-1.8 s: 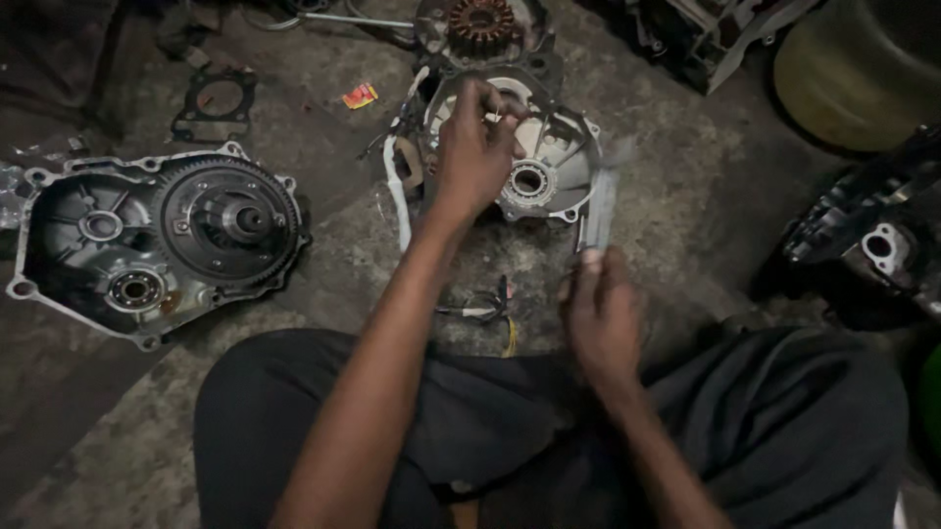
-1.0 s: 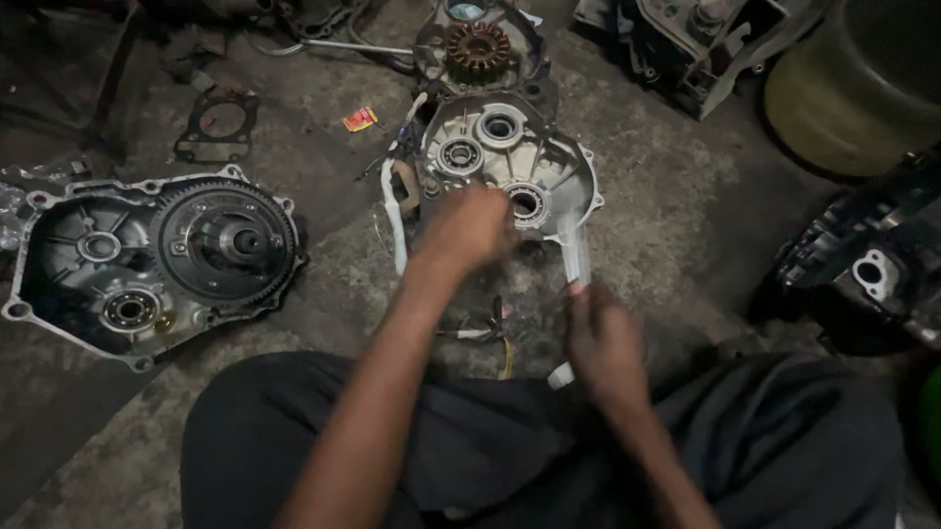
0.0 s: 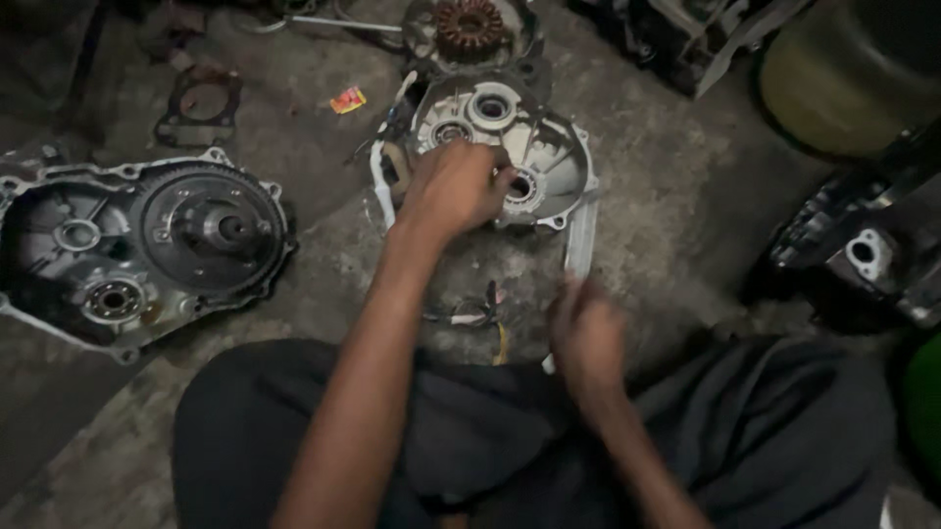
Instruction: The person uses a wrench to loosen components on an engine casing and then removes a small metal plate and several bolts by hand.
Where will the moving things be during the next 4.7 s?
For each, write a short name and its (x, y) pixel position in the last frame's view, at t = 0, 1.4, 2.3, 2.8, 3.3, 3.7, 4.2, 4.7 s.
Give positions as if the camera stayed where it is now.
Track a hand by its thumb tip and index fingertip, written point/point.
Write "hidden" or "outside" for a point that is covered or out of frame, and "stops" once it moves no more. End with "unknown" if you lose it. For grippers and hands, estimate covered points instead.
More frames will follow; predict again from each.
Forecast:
silver open-end wrench: (579, 247) (573, 258) (603, 180) (623, 180) (619, 191) (579, 248) (560, 263) (570, 267)
left hand: (508, 176)/(504, 169) (503, 188)/(511, 176) (539, 217)/(537, 206) (539, 218)/(536, 206) (550, 244)/(548, 234) (526, 231)/(526, 212) (519, 241)/(523, 223) (524, 242)/(530, 223)
right hand: (569, 274)/(564, 296) (563, 278)/(570, 287) (610, 212)/(612, 230) (629, 207)/(621, 233) (627, 222)/(621, 243) (585, 282)/(593, 284) (559, 316)/(574, 295) (569, 311)/(581, 304)

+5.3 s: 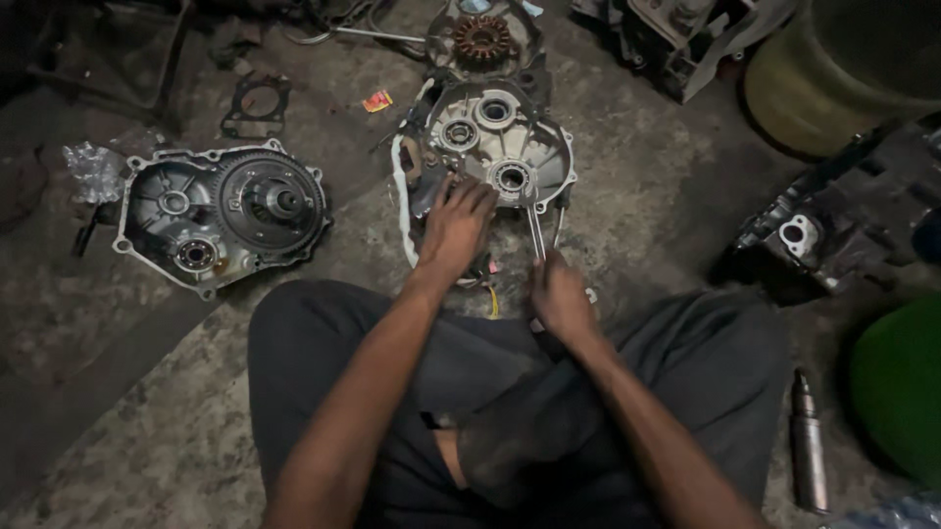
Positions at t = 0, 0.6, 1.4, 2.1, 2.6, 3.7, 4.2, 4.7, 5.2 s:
silver open-end wrench: (537, 235) (569, 231) (568, 197) (580, 209) (578, 214) (531, 231) (518, 225) (506, 242) (541, 228)
left hand: (490, 216)/(493, 193) (487, 216)/(492, 195) (489, 214)/(493, 194) (511, 214)/(515, 200) (506, 213)/(505, 204) (463, 214)/(469, 190) (468, 197)/(467, 187) (467, 191)/(463, 187) (461, 193)/(460, 183)
right hand: (535, 263)/(543, 267) (540, 261)/(542, 267) (553, 240)/(548, 256) (574, 234)/(564, 254) (573, 235)/(563, 258) (521, 255)/(521, 268) (518, 248)/(514, 263) (512, 254)/(513, 260) (502, 256)/(510, 264)

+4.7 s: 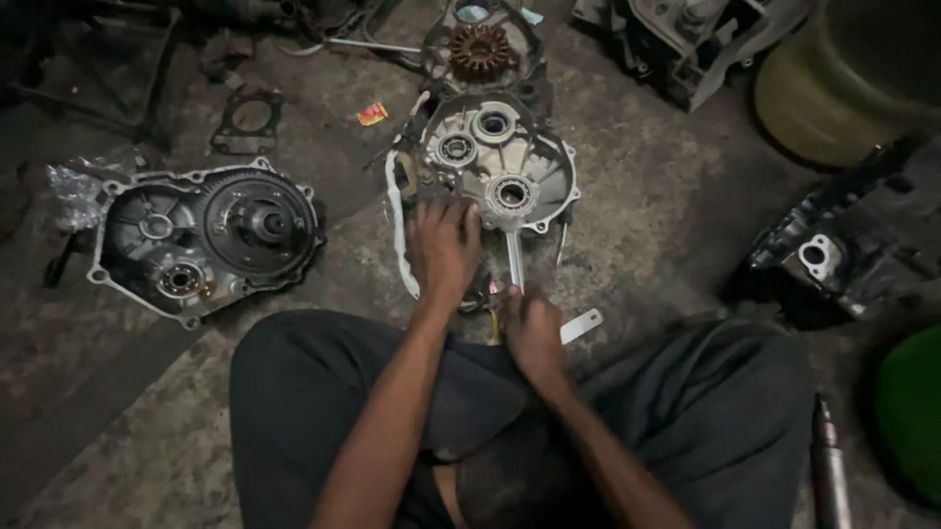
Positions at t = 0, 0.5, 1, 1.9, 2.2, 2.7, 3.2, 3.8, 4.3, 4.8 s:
silver open-end wrench: (516, 260) (553, 244) (566, 229) (508, 257) (511, 249) (505, 258) (536, 251) (502, 255) (529, 252) (548, 237)
left hand: (473, 206)/(468, 202) (467, 208)/(466, 198) (457, 221)/(458, 191) (453, 219)/(455, 190) stops

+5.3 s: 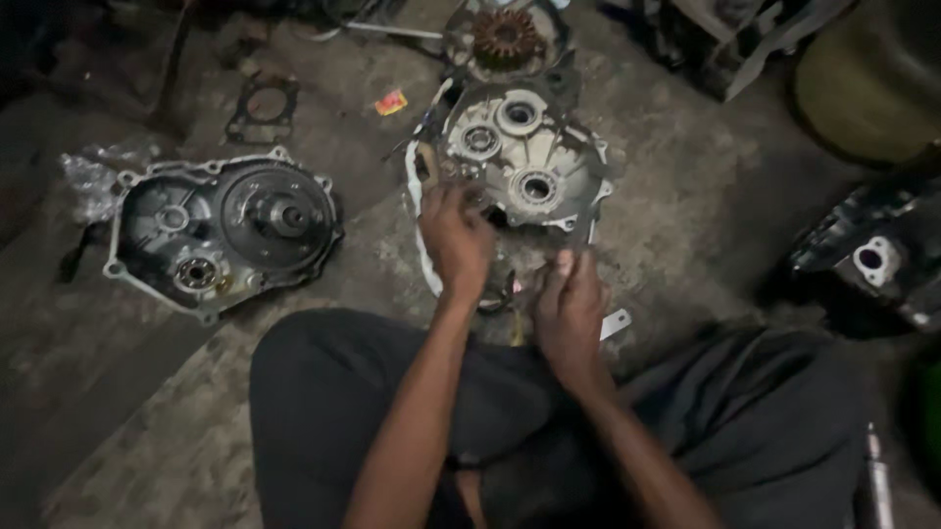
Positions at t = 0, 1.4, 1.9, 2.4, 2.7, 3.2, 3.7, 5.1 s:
silver open-end wrench: (584, 223) (577, 240) (597, 228) (577, 229) (558, 230) (541, 238) (533, 235) (536, 219)
right hand: (554, 264)/(544, 280) (545, 273)/(550, 284) (562, 261)/(555, 274) (558, 261)/(557, 274) (540, 269)/(546, 277) (541, 275)/(546, 282) (538, 271)/(546, 281) (532, 262)/(533, 274)

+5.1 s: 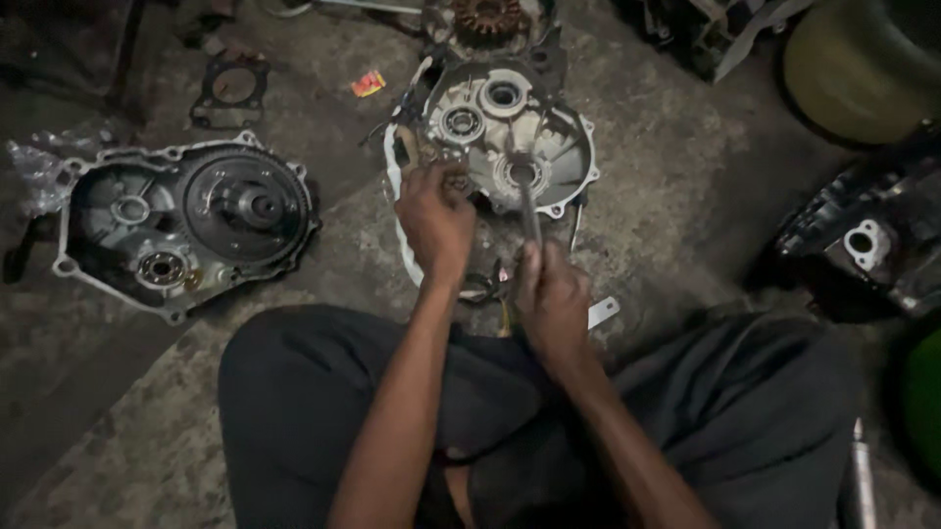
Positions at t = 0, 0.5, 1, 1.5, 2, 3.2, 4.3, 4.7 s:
silver open-end wrench: (528, 210) (545, 211) (532, 214) (498, 234) (527, 227) (552, 204) (531, 228) (561, 227)
left hand: (449, 193)/(458, 170) (449, 191)/(457, 169) (451, 194)/(459, 172) (451, 197)/(460, 173) (449, 196)/(462, 170) (483, 205)/(472, 180) (454, 204)/(445, 169) (448, 209)/(441, 172)
right hand: (525, 255)/(526, 268) (538, 250)/(537, 262) (537, 256)/(536, 264) (516, 270)/(521, 275) (528, 270)/(529, 276) (550, 241)/(559, 230) (541, 264)/(543, 269) (531, 262)/(537, 273)

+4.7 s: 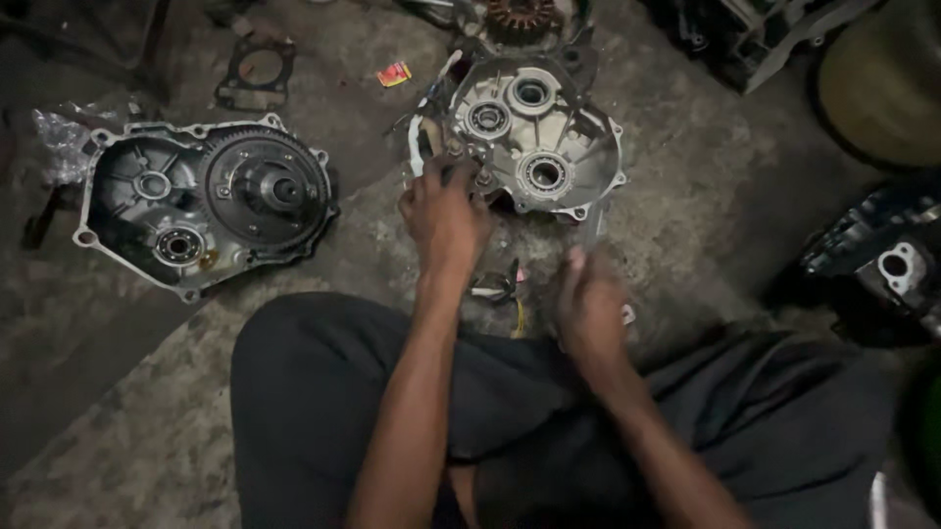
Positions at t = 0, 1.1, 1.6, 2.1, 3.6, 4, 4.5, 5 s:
silver open-end wrench: (591, 229) (552, 231) (633, 189) (628, 188) (514, 246) (580, 189) (575, 194) (579, 202)
left hand: (476, 204)/(471, 165) (490, 211)/(495, 167) (523, 205)/(524, 206) (520, 197)/(533, 192) (482, 210)/(477, 202) (468, 189)/(472, 177) stops
right hand: (558, 263)/(562, 274) (560, 244)/(569, 267) (626, 217)/(609, 248) (620, 217)/(604, 248) (542, 256)/(542, 273) (567, 239)/(565, 256) (559, 243)/(559, 257) (561, 256)/(565, 263)

